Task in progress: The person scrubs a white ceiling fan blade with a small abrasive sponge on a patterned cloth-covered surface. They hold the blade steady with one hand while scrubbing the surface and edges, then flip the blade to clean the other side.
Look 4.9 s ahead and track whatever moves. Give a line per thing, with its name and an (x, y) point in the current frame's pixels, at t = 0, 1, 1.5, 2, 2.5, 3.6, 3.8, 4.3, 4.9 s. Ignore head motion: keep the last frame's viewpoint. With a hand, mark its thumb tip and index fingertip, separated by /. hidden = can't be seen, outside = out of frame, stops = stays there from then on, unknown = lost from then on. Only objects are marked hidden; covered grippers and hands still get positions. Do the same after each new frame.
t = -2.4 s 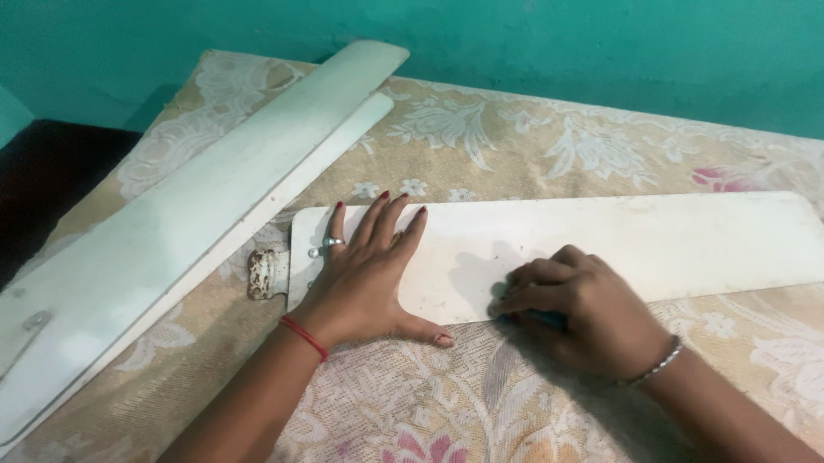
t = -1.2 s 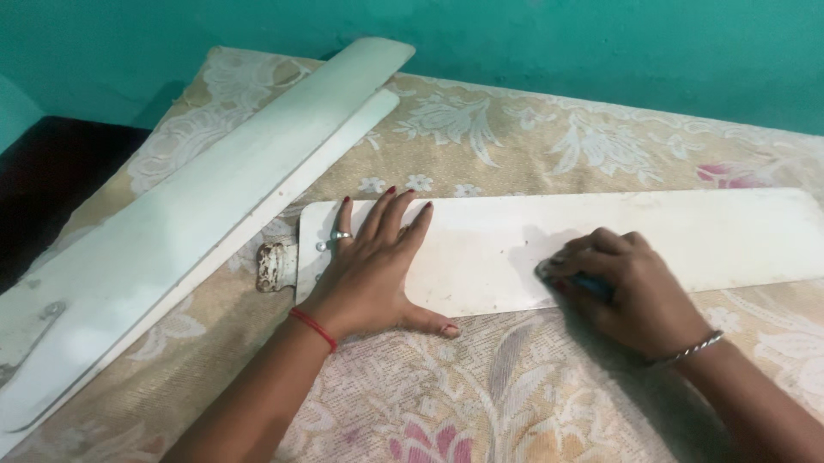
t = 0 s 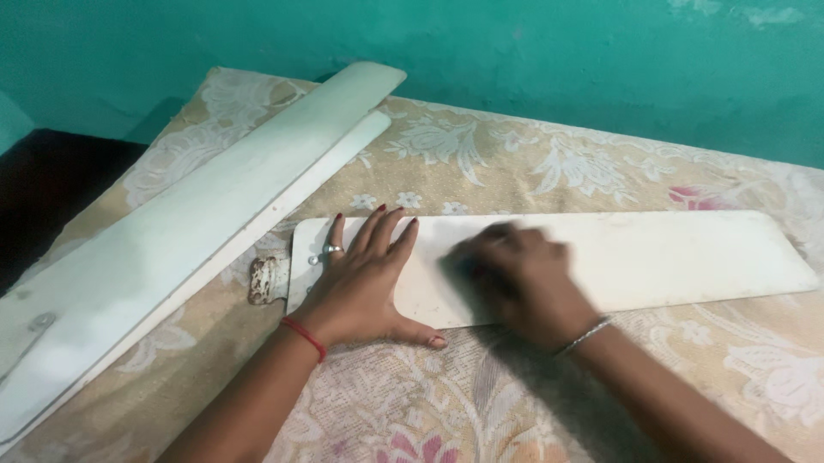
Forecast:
white ceiling fan blade: (547, 268) (518, 300) (520, 299) (520, 297) stops
small blue scrubbing pad: (487, 261) (529, 258) (498, 256) (478, 269) (536, 254) (474, 287) (502, 268) (478, 275) (505, 276)
left hand: (437, 356)/(406, 223) (421, 378)/(404, 237) (477, 378)/(432, 219) (479, 374)/(436, 212) (478, 376)/(441, 211) (477, 373)/(439, 217) stops
right hand: (492, 283)/(468, 251) (519, 272)/(505, 239) (492, 273)/(475, 247) (464, 293)/(447, 270) (530, 270)/(515, 237) (468, 335)/(439, 288) (487, 297)/(470, 264) (471, 311)/(450, 280) (507, 302)/(473, 273)

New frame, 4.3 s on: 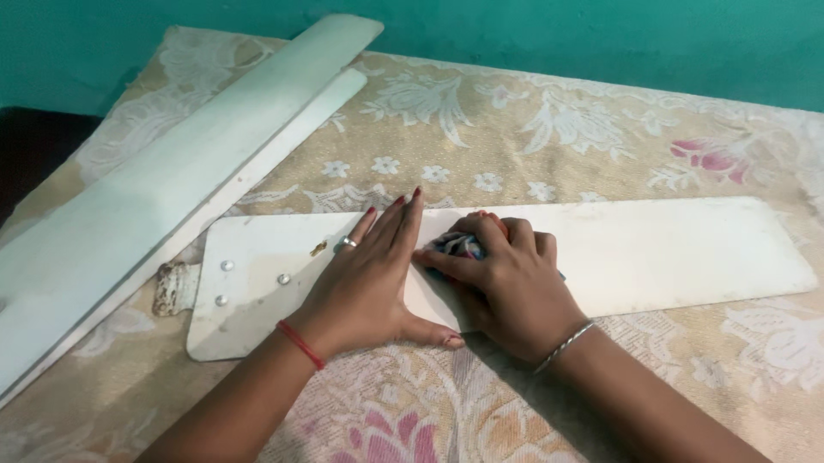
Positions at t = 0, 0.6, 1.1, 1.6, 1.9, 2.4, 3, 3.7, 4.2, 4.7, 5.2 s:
white ceiling fan blade: (501, 266) (502, 266) (503, 268) (503, 265) (500, 268) (502, 262) (500, 262) (483, 270) (499, 264) (503, 261) (505, 260)
small blue scrubbing pad: (457, 250) (485, 250) (502, 238) (513, 300) (586, 293) (504, 305) (524, 277) (560, 247) (605, 222) (580, 216) (543, 217)
left hand: (455, 352)/(410, 188) (457, 351)/(410, 191) (458, 353)/(411, 192) (455, 355)/(416, 193) (457, 356)/(417, 195) (458, 353)/(424, 192) (458, 349)/(430, 195) (481, 346)/(436, 210) (528, 341)/(477, 200) (531, 338)/(478, 190) (532, 339)/(480, 190)
right hand: (449, 288)/(427, 256) (488, 277)/(451, 248) (488, 263)/(468, 237) (510, 339)/(476, 330) (572, 320)/(540, 315) (500, 343)/(484, 320) (536, 313)/(512, 292) (547, 276)/(531, 243) (594, 241)/(580, 210) (561, 224)/(554, 203) (536, 255)/(519, 214)

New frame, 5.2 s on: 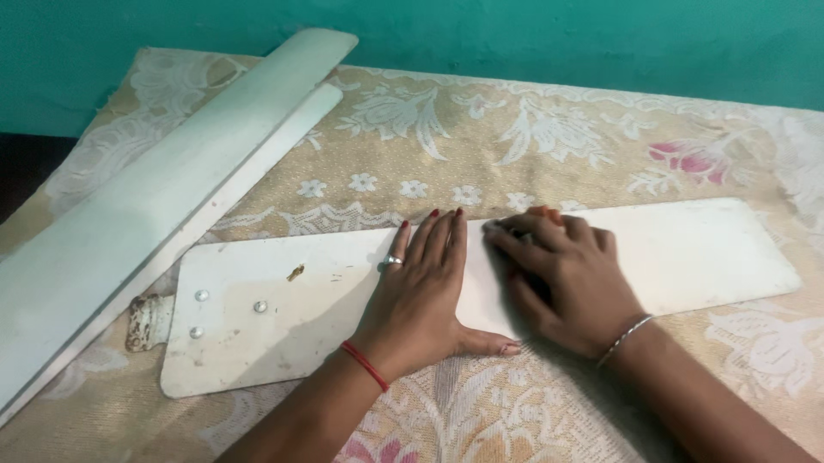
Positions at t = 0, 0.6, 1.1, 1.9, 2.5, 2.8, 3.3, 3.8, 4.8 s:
white ceiling fan blade: (482, 280) (480, 283) (481, 282) (483, 280) (489, 276) (488, 278) (499, 275) (446, 268) (424, 283)
small blue scrubbing pad: (518, 235) (519, 249) (611, 207) (606, 220) (608, 298) (642, 288) (647, 262) (664, 233) (600, 234)
left hand: (512, 360)/(453, 210) (514, 356)/(453, 213) (510, 358)/(451, 215) (515, 357)/(455, 213) (519, 356)/(463, 211) (518, 353)/(470, 208) (514, 362)/(486, 221) (464, 355)/(455, 200) (516, 345)/(468, 212)
right hand: (512, 274)/(494, 233) (528, 289)/(496, 242) (599, 234)/(583, 194) (590, 240)/(580, 194) (601, 323)/(581, 304) (639, 313)/(615, 282) (633, 286)/(619, 261) (654, 248)/(639, 226) (587, 258)/(582, 226)

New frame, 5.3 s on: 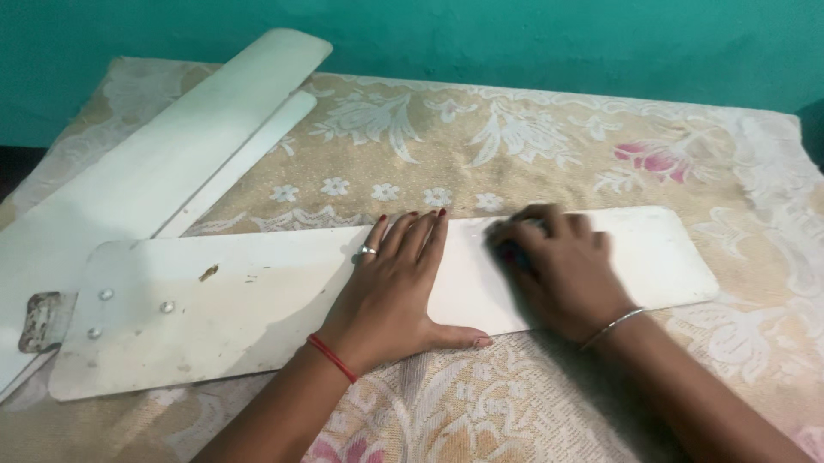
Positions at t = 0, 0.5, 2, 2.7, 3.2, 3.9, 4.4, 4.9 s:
white ceiling fan blade: (394, 284) (394, 280) (398, 283) (397, 284) (396, 284) (406, 282) stops
small blue scrubbing pad: (518, 243) (580, 219) (559, 225) (535, 243) (588, 218) (619, 272) (569, 288) (615, 283)
left hand: (487, 348)/(436, 210) (489, 345)/(443, 210) (491, 348)/(449, 215) (493, 350)/(446, 216) (489, 347)/(446, 216) (493, 347)/(452, 215) stops
right hand: (503, 263)/(499, 238) (570, 238)/(561, 207) (548, 243)/(544, 217) (548, 270)/(530, 223) (586, 244)/(575, 200) (609, 299)/(601, 270) (567, 315)/(563, 279) (617, 317)/(609, 271)

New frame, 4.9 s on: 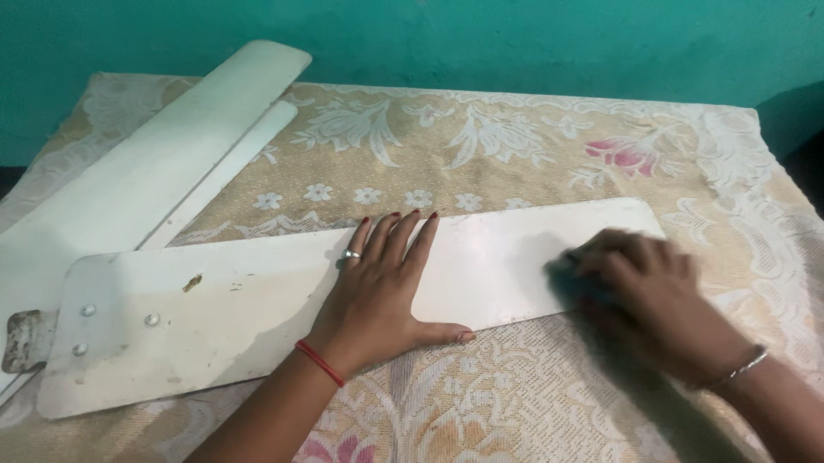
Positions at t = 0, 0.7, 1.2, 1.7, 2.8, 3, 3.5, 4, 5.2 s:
white ceiling fan blade: (384, 284) (386, 286) (385, 285) (378, 285) (381, 283) (386, 283) (379, 286) (378, 285) (367, 286)
small blue scrubbing pad: (583, 277) (673, 245) (671, 229) (522, 236) (616, 186) (638, 199) (666, 239) (604, 264) (602, 223)
left hand: (472, 343)/(427, 218) (474, 343)/(428, 219) (473, 341)/(429, 217) (473, 339)/(426, 217) (471, 341)/(436, 216) (475, 340)/(433, 215) (472, 342)/(427, 215) (470, 339)/(433, 217) (381, 238)/(343, 229)
right hand: (586, 309)/(577, 266) (667, 269)/(669, 242) (667, 243)/(675, 219) (515, 261)/(507, 224) (599, 205)/(594, 157) (625, 220)/(638, 172) (656, 260)/(665, 217) (597, 290)/(590, 241) (608, 261)/(601, 185)

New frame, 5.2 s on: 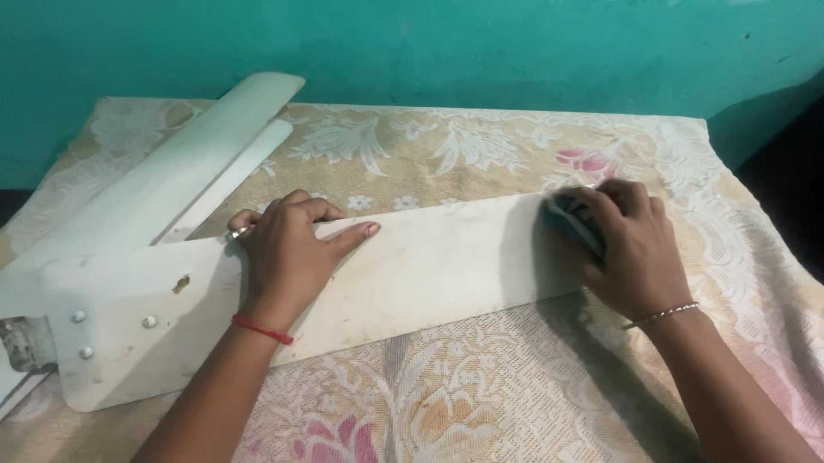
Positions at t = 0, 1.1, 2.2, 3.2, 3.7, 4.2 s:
white ceiling fan blade: (363, 280) (476, 220) (485, 264) (536, 259) (496, 269) (501, 266)
small blue scrubbing pad: (575, 221) (670, 217) (520, 266) (499, 258) (329, 247) (354, 258)
left hand: (376, 235)/(341, 228) (458, 252)/(459, 242) (211, 241)/(181, 260) (341, 316)/(298, 234) (339, 339)/(282, 210) (339, 341)/(268, 201)
right hand: (583, 256)/(574, 187) (669, 221)/(680, 207) (510, 282)/(514, 240) (522, 292)/(485, 260) (343, 263)/(313, 221) (354, 275)/(344, 262)

